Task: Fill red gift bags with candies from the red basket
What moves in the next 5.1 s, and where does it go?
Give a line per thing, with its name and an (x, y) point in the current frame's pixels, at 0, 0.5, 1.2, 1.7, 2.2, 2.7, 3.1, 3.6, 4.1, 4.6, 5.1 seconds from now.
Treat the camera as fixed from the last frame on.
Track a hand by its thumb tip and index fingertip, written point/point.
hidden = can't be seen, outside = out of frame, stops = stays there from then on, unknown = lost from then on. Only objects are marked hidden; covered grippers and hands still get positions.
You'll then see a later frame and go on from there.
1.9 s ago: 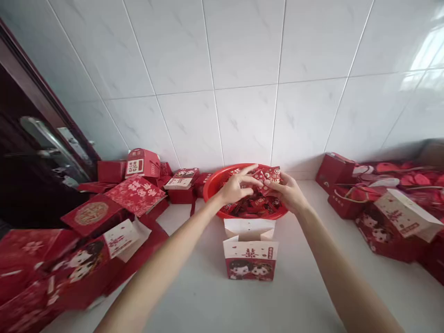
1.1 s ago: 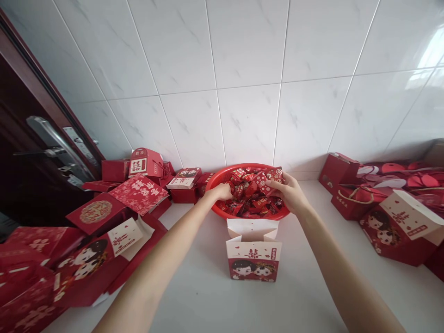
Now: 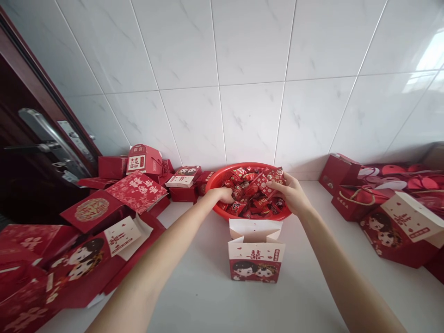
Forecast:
bunch of red wrapped candies: (273, 179) (272, 179) (272, 177) (273, 178) (274, 177) (273, 178) (274, 178) (272, 177) (264, 176) (276, 188) (263, 208)
left hand: (232, 205)/(231, 202) (231, 204)/(232, 201) (238, 182)/(237, 179) (239, 179)/(238, 176) (231, 178)/(237, 177) (229, 192)/(237, 194) (227, 199)/(236, 194) (237, 182)/(236, 173) (244, 176)/(240, 171) (247, 206)/(246, 204) (255, 240)/(254, 219)
right hand: (266, 181)/(267, 176) (266, 181)/(268, 176) (266, 180)/(267, 175) (266, 181)/(268, 176) (267, 180)/(269, 176) (266, 181)/(269, 176) (266, 180)/(269, 176) (267, 180)/(268, 174) (265, 171)/(265, 168) (276, 190)/(277, 177) (256, 212)/(250, 203)

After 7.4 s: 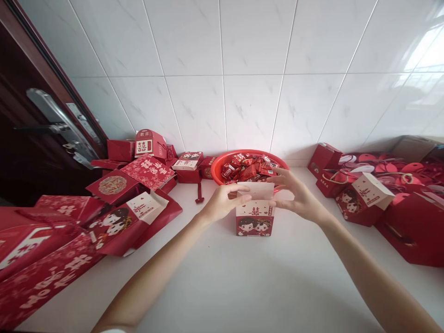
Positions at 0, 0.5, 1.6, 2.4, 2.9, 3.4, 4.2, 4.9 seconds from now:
red and cream cartoon couple gift bag: (255, 214) (258, 218) (261, 219) (426, 247) (406, 239) (391, 233) stops
red and cream cartoon couple gift bag: (126, 218) (126, 218) (126, 218) (126, 218) (126, 218) (126, 218) (211, 190) (261, 223)
left hand: (253, 197)/(252, 191) (249, 201)/(249, 180) (252, 201)/(252, 200) (252, 214)/(251, 223) (251, 215)/(251, 224) (165, 190)/(175, 192) (209, 162)/(210, 164) (260, 201)/(260, 201)
right hand: (267, 203)/(268, 170) (270, 201)/(266, 203) (275, 203)/(271, 208) outside unknown

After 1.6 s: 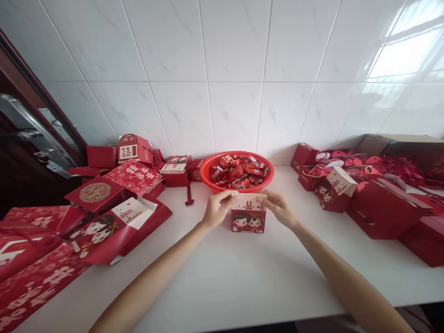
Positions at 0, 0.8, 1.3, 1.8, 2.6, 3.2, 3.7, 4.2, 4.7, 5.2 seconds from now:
red and cream cartoon couple gift bag: (248, 214) (381, 224) (368, 220) (356, 216) stops
red and cream cartoon couple gift bag: (111, 227) (111, 227) (111, 227) (111, 227) (199, 189) (248, 218) stops
left hand: (240, 198)/(240, 198) (241, 211)/(240, 220) (240, 212)/(240, 221) (154, 195)/(164, 196) (197, 164)/(198, 165) (247, 197)/(247, 198) (239, 180)/(240, 180) (241, 194)/(239, 183) (235, 180)/(236, 171) (241, 169)/(238, 162)
right hand: (259, 198)/(257, 204) (398, 212)/(407, 225) unknown

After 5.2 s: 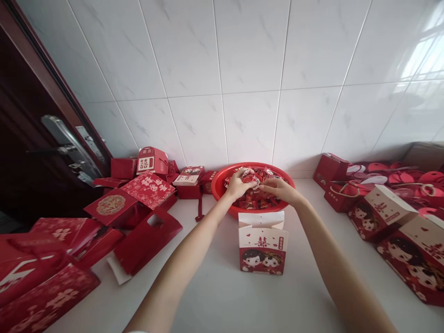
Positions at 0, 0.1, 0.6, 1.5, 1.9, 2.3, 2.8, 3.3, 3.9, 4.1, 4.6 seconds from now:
left hand: (257, 183)/(253, 175) (259, 185)/(256, 177) (253, 184)/(248, 175) (246, 177)/(246, 173) (239, 176)/(240, 171) (228, 190)/(234, 188) (242, 170)/(244, 168) (256, 186)/(265, 179) (243, 194)/(234, 192) (243, 185)/(239, 188) (267, 184)/(267, 173)
right hand: (257, 189)/(260, 190) (257, 187)/(262, 189) (265, 179)/(271, 180) (270, 170)/(271, 174) (266, 174)/(267, 174) (266, 175)/(267, 176) (267, 172)/(269, 176) (264, 175)/(263, 173) (266, 176)/(267, 173) (268, 175)/(270, 174) (269, 169)/(268, 171)

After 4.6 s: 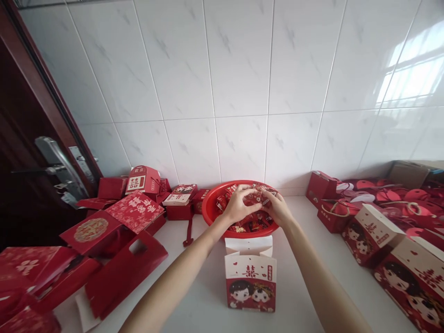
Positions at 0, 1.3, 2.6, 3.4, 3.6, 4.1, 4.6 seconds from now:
left hand: (259, 204)/(259, 193) (250, 192)/(250, 198) (232, 202)/(233, 194) (231, 229)/(232, 225) (232, 225)/(233, 224) (233, 200)/(237, 197) (232, 200)/(236, 193)
right hand: (260, 190)/(260, 191) (251, 202)/(254, 193) (254, 197)/(257, 192) stops

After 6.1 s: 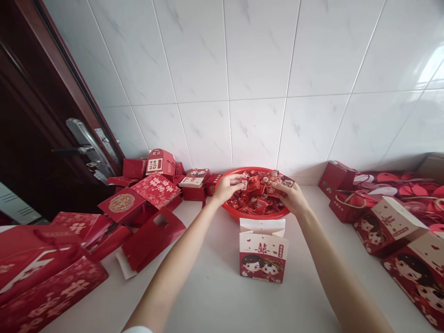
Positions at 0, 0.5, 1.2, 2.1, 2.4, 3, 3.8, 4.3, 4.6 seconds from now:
red and cream cartoon couple gift bag: (263, 253) (263, 253) (263, 253) (267, 254) (267, 254) (269, 253) (268, 250) (258, 233) (257, 235)
bunch of red wrapped candies: (279, 182) (279, 188) (288, 207) (275, 224) (278, 230) (277, 210) (289, 211) (272, 212) (264, 221)
left hand: (245, 185)/(247, 178) (258, 189)/(255, 177) (260, 228)/(260, 230) (264, 248)/(268, 216) (263, 249)/(269, 217) (265, 251)/(269, 219) (263, 249)/(269, 217) (255, 234)/(262, 207) (254, 233)/(263, 207)
right hand: (270, 183)/(271, 178) (274, 193)/(275, 184) (274, 225)/(272, 202) (267, 236)/(269, 223) (272, 247)/(271, 232) (261, 219)/(272, 218) (279, 203)/(287, 203) (264, 212)/(266, 210) (261, 219)/(263, 217)

